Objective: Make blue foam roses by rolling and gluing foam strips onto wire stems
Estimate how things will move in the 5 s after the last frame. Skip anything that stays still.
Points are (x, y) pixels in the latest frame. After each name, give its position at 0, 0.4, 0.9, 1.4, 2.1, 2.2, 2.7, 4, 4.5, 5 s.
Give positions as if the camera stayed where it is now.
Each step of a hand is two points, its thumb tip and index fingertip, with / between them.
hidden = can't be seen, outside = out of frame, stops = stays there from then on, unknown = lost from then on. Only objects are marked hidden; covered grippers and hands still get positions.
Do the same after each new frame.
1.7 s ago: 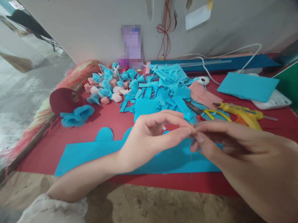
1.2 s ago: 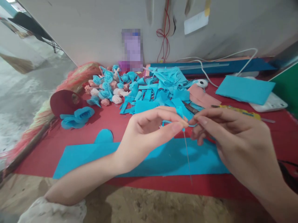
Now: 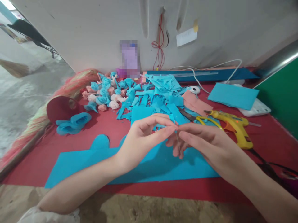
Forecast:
wire stem with rolled blue foam tip: (177, 135) (184, 132) (184, 135) (182, 134) (178, 131) (177, 130) (179, 132) (163, 128) (166, 143) (171, 165)
left hand: (175, 128)/(178, 133) (173, 129)/(176, 135) (173, 128)/(172, 136) (174, 130)/(173, 129) (181, 137)/(179, 138) (180, 137)/(176, 137) (178, 133)/(178, 139) (159, 113)/(156, 120) unknown
right hand: (177, 134)/(172, 143) (177, 138)/(178, 148) (177, 145)/(179, 148) (177, 145)/(179, 155) (174, 141)/(177, 145) (174, 141)/(175, 143) (173, 140)/(174, 148) (159, 147)/(157, 137) (136, 132)/(135, 132) unknown

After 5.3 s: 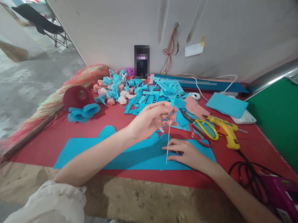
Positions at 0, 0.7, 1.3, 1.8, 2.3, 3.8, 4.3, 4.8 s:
wire stem with rolled blue foam tip: (170, 123) (168, 120) (167, 118) (168, 118) (165, 116) (151, 100) (159, 107) (158, 105)
small blue foam petal: hidden hidden hidden hidden hidden (159, 126) (172, 117) (171, 111)
left hand: (173, 109)/(170, 111) (170, 105)/(169, 108) (169, 105)/(169, 108) (169, 105)/(169, 107) (165, 102)/(167, 105) (156, 92)/(154, 96) (173, 115)/(166, 118) (171, 113)/(164, 114)
right hand: (166, 156)/(163, 150) (165, 145)/(164, 143) (160, 143)/(159, 140) (158, 147)/(157, 145) (158, 148)/(156, 145) (160, 125)/(159, 122) (173, 112)/(171, 114) (180, 109)/(181, 107)

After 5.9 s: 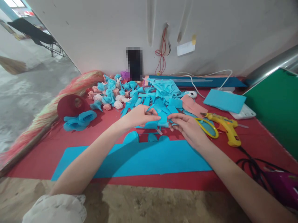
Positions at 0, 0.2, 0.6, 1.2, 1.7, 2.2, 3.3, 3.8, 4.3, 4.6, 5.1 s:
wire stem with rolled blue foam tip: (150, 109) (150, 110) (150, 118) (146, 136) (146, 137) hidden (149, 129) (161, 116) (175, 99) (170, 98) (159, 85)
small blue foam petal: (163, 120) (163, 119) (161, 126) (153, 136) (152, 138) (160, 132) (182, 122) (198, 93) (206, 91) (204, 92) (197, 95)
left hand: (161, 119)/(156, 122) (161, 120)/(155, 122) (162, 128)/(155, 130) (145, 145)/(142, 145) (144, 142)/(141, 145) (157, 150)/(161, 147) (159, 133)/(159, 135) (170, 107)/(163, 111) (191, 113)/(190, 111) (189, 106)/(186, 110) (179, 93)/(178, 96)
right hand: (169, 116)/(165, 116) (171, 116)/(168, 115) (161, 122)/(160, 120) (152, 132)/(151, 129) unknown

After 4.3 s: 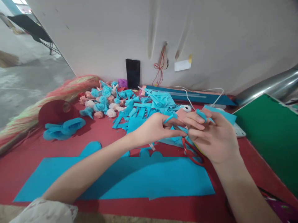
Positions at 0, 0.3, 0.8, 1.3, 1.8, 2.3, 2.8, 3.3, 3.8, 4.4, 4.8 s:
wire stem with rolled blue foam tip: (169, 118) (165, 116) (154, 103) (153, 104) (151, 103) (148, 98) (145, 96) (146, 96) (147, 98) (148, 101) (149, 102)
small blue foam petal: (201, 115) (200, 116) (193, 119) (209, 104) (207, 103) (210, 104) (215, 104) (228, 116) (217, 116) (211, 117) (192, 119)
small blue foam petal: hidden hidden hidden (204, 114) (201, 115) (204, 115) (205, 113) (205, 113) (202, 114) (200, 116) (192, 122)
left hand: (186, 135)/(185, 131) (183, 128)/(180, 131) (174, 114)/(173, 118) (171, 113)/(170, 117) (171, 113)/(170, 116) (167, 108)/(166, 112) (165, 107)/(164, 110) (162, 107)/(159, 109) (156, 117)/(151, 121) (156, 112)/(147, 117) (160, 110)/(157, 113)
right hand: (201, 113)/(210, 120) (202, 113)/(210, 123) (199, 111)/(202, 125) (215, 103)/(214, 104) (207, 106)/(211, 98) (207, 108)/(215, 96) (214, 103)/(218, 104) (233, 104)/(226, 111) (215, 111)/(217, 110) (210, 113)/(212, 114) (190, 117)/(191, 116)

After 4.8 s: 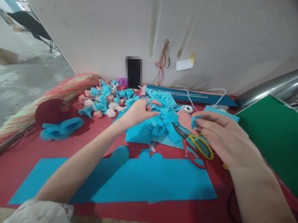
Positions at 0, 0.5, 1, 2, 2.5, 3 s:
wire stem with rolled blue foam tip: (149, 102) (156, 109) (155, 105) (156, 109) (157, 108) (167, 122)
small blue foam petal: (196, 121) (180, 129) (173, 120) (174, 124) (185, 125) (195, 136)
small blue foam petal: (196, 124) (187, 131) (179, 136) hidden hidden hidden
left hand: (161, 110)/(158, 114) (179, 121)/(180, 124) (169, 114)/(166, 118) (171, 124)/(167, 125) (181, 121)/(178, 124) (199, 136)/(191, 132)
right hand: (194, 119)/(194, 118) (179, 127)/(181, 121) (176, 132)/(177, 127) (165, 154)/(164, 151) (171, 140)/(172, 138) unknown

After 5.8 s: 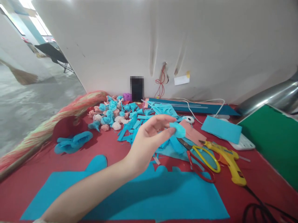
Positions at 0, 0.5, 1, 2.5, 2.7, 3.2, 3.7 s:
wire stem with rolled blue foam tip: hidden hidden (242, 151) (195, 151) (192, 145) stops
small blue foam petal: (177, 130) (180, 134) (188, 143) (192, 151) (189, 145) (188, 141) (190, 143)
left hand: (174, 128)/(174, 123) (180, 135)/(181, 125) (189, 142)/(184, 141) (198, 157)/(197, 143) (194, 150)/(190, 138) (191, 146)/(190, 130) (190, 148)/(204, 142)

